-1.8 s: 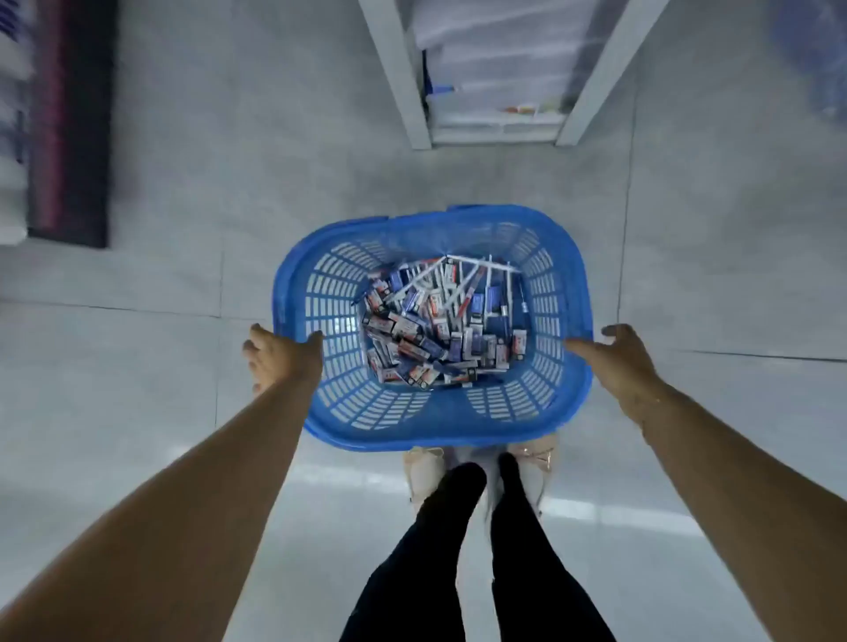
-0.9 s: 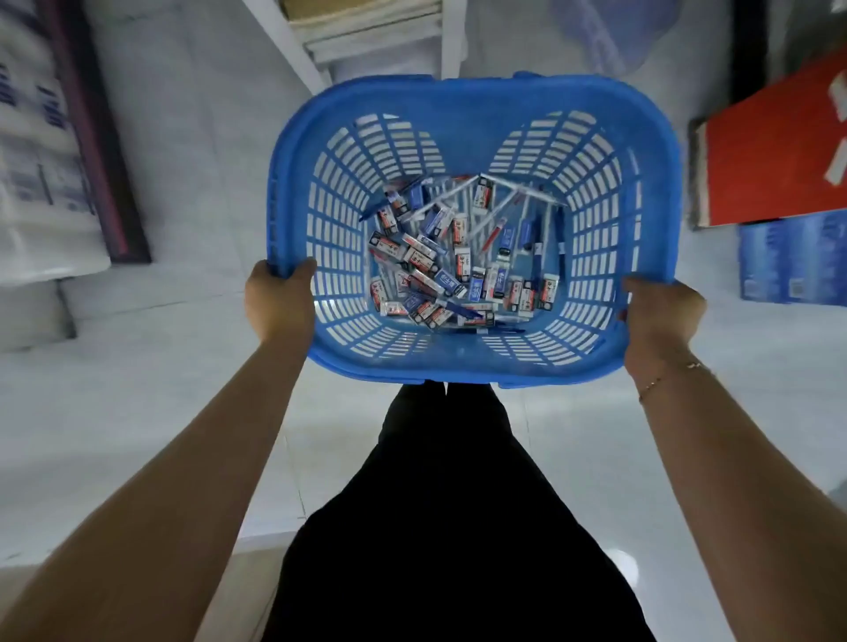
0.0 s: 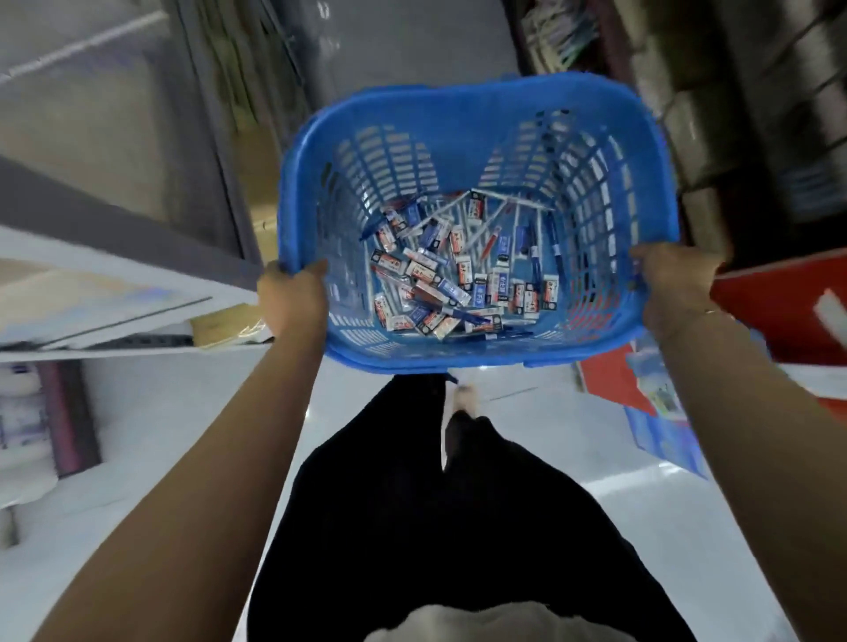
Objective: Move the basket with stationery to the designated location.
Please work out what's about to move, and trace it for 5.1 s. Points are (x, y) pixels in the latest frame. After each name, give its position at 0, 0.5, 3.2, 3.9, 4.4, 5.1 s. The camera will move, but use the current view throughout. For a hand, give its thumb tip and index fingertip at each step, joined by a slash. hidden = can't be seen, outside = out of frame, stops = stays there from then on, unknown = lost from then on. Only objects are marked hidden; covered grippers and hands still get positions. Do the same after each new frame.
blue plastic shopping basket: (476, 228) outside outside outside outside outside
left hand: (324, 261)/(307, 264) outside/(282, 4) outside outside outside (414, 41)/(416, 51)
right hand: (628, 252)/(635, 253) outside outside outside outside (379, 47)/(380, 59)

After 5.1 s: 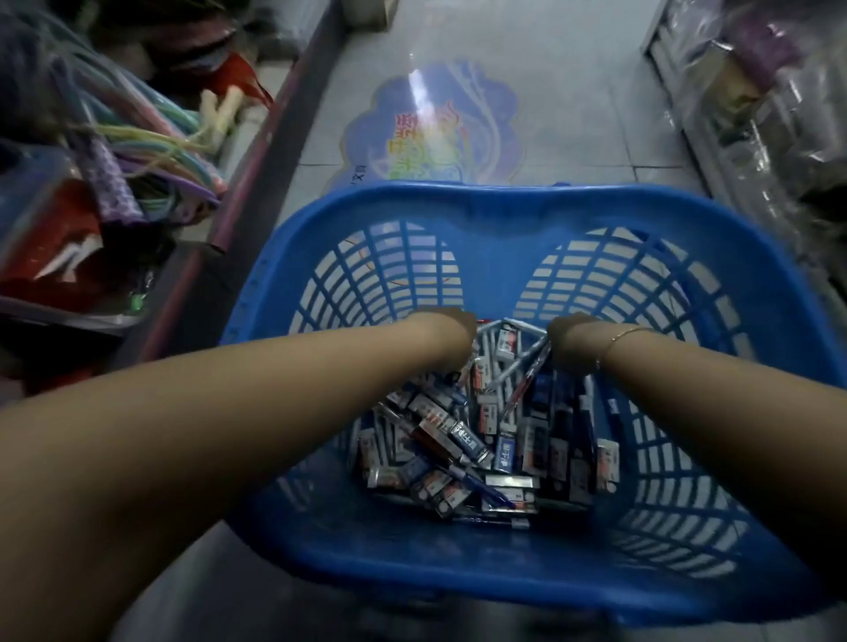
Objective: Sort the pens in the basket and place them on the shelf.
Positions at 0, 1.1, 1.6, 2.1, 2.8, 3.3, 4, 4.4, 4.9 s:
small bunch of white pens: (519, 355) (520, 362) (566, 364) (581, 346) (606, 365) (588, 367) (587, 361) (580, 369) (565, 410)
left hand: (458, 345)/(458, 335) (440, 343)/(432, 348) (502, 374)/(493, 381) (600, 404)/(582, 411) (543, 393)/(566, 367) (554, 391)/(554, 377) (477, 363)/(472, 368) (378, 388)/(371, 376) (393, 355)/(392, 347)
right hand: (560, 359)/(557, 348) (504, 367)/(513, 382) (543, 367)/(550, 359) (576, 354)/(576, 362) (593, 379)/(614, 374) (556, 385)/(571, 371) (561, 362)/(568, 365) (569, 366)/(596, 348) (503, 345)/(482, 329)

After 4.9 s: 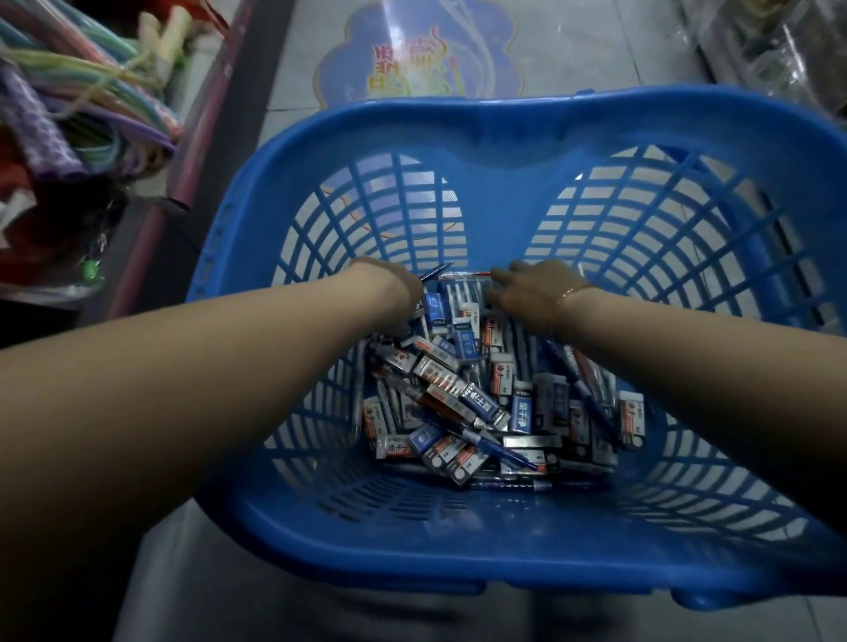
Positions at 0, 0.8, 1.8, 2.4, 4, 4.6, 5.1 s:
bunch of clear white pens: (474, 304) (474, 304) (474, 304) (474, 304) (474, 304) (461, 321) (467, 331)
left hand: (391, 315)/(389, 306) (468, 336)/(497, 290) (372, 355)/(375, 334) (470, 417)/(470, 395) unknown
right hand: (513, 297)/(487, 281) (495, 342)/(510, 344) (398, 394)/(414, 394) (536, 443)/(497, 401) unknown

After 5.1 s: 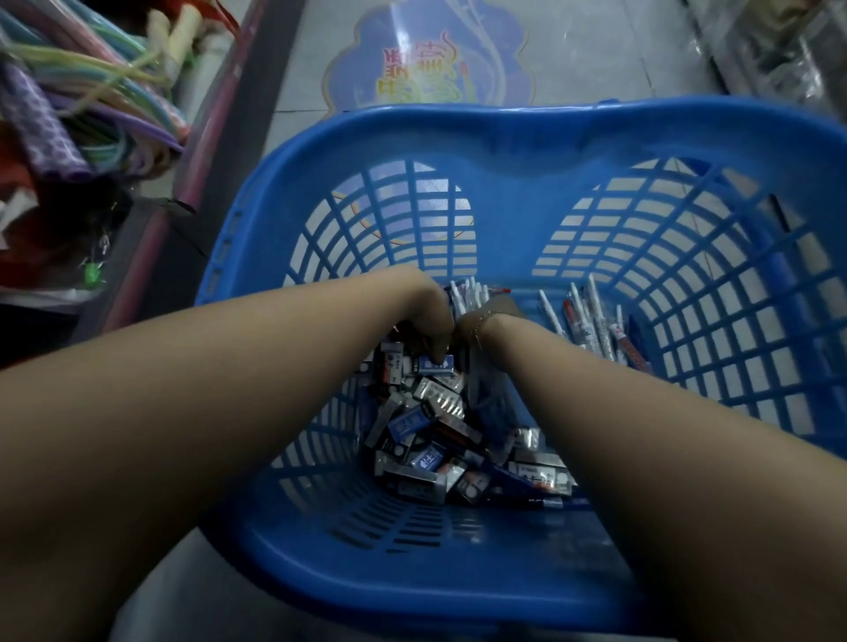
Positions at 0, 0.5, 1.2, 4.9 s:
bunch of clear white pens: (482, 344) (708, 308) (639, 352) (620, 339)
left hand: (441, 359)/(432, 353) (542, 363)/(551, 348) (566, 331)/(556, 331) (444, 337)/(434, 275)
right hand: (446, 340)/(462, 335) (650, 325)/(665, 334) (599, 339)/(634, 276) (471, 329)/(443, 302)

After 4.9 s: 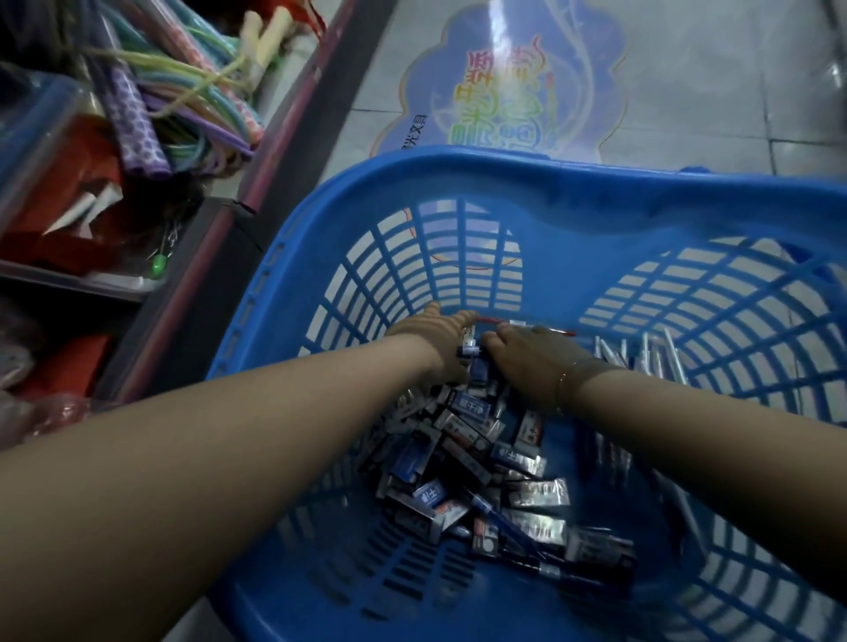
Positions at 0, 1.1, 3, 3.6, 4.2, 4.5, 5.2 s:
dark blue pen: hidden (615, 382) (589, 382) stops
red and clear pen: (523, 326) (523, 326) (556, 363) (615, 380) (689, 400) stops
left hand: (472, 373)/(474, 305) (459, 368)/(439, 345) (563, 366)/(547, 365) (411, 337)/(427, 325) (448, 361)/(445, 339) (452, 347)/(453, 334) (428, 325)/(438, 292)
right hand: (502, 368)/(479, 333) (683, 396)/(688, 405) (662, 363)/(677, 317) (689, 386)/(675, 340) (458, 395)/(493, 350) (496, 377)/(537, 328) (506, 343)/(499, 335)

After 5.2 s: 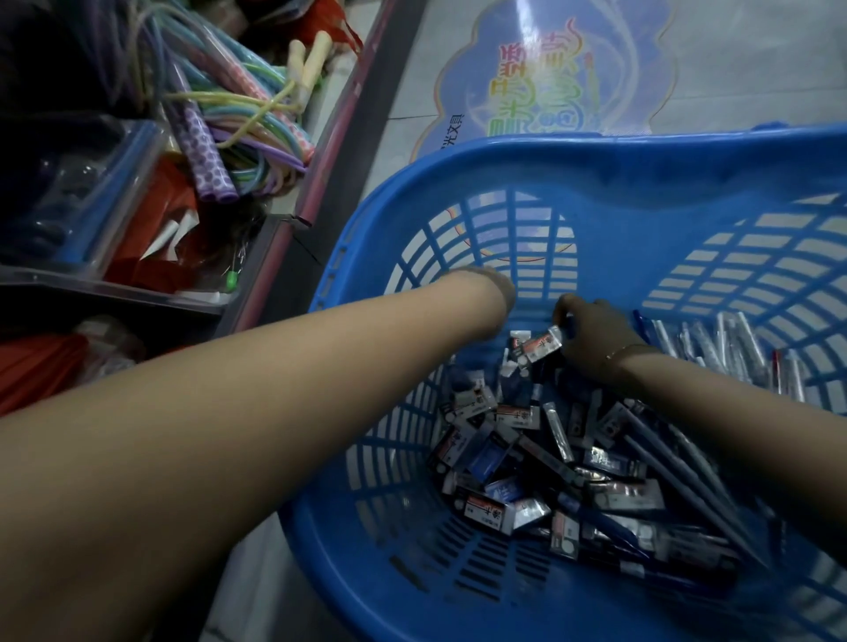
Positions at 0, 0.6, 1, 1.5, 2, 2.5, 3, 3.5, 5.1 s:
bunch of blue and white pens: hidden hidden hidden (552, 332) (584, 350) (568, 368) (604, 336) (632, 346) (697, 392)
left hand: (481, 320)/(489, 286) (475, 345)/(489, 311) (475, 384)/(464, 360) (481, 370)/(476, 367) (567, 328)/(572, 356) (488, 392)/(479, 379) (512, 310)/(503, 333) (555, 350)/(543, 341) (640, 428)/(628, 386)
right hand: (564, 333)/(555, 325) (536, 330)/(537, 318) (530, 376)/(543, 330) (542, 340)/(550, 345) (574, 364)/(556, 355) (528, 368)/(554, 363) (589, 343)/(596, 324) (592, 351)/(595, 347) (791, 347)/(765, 270)

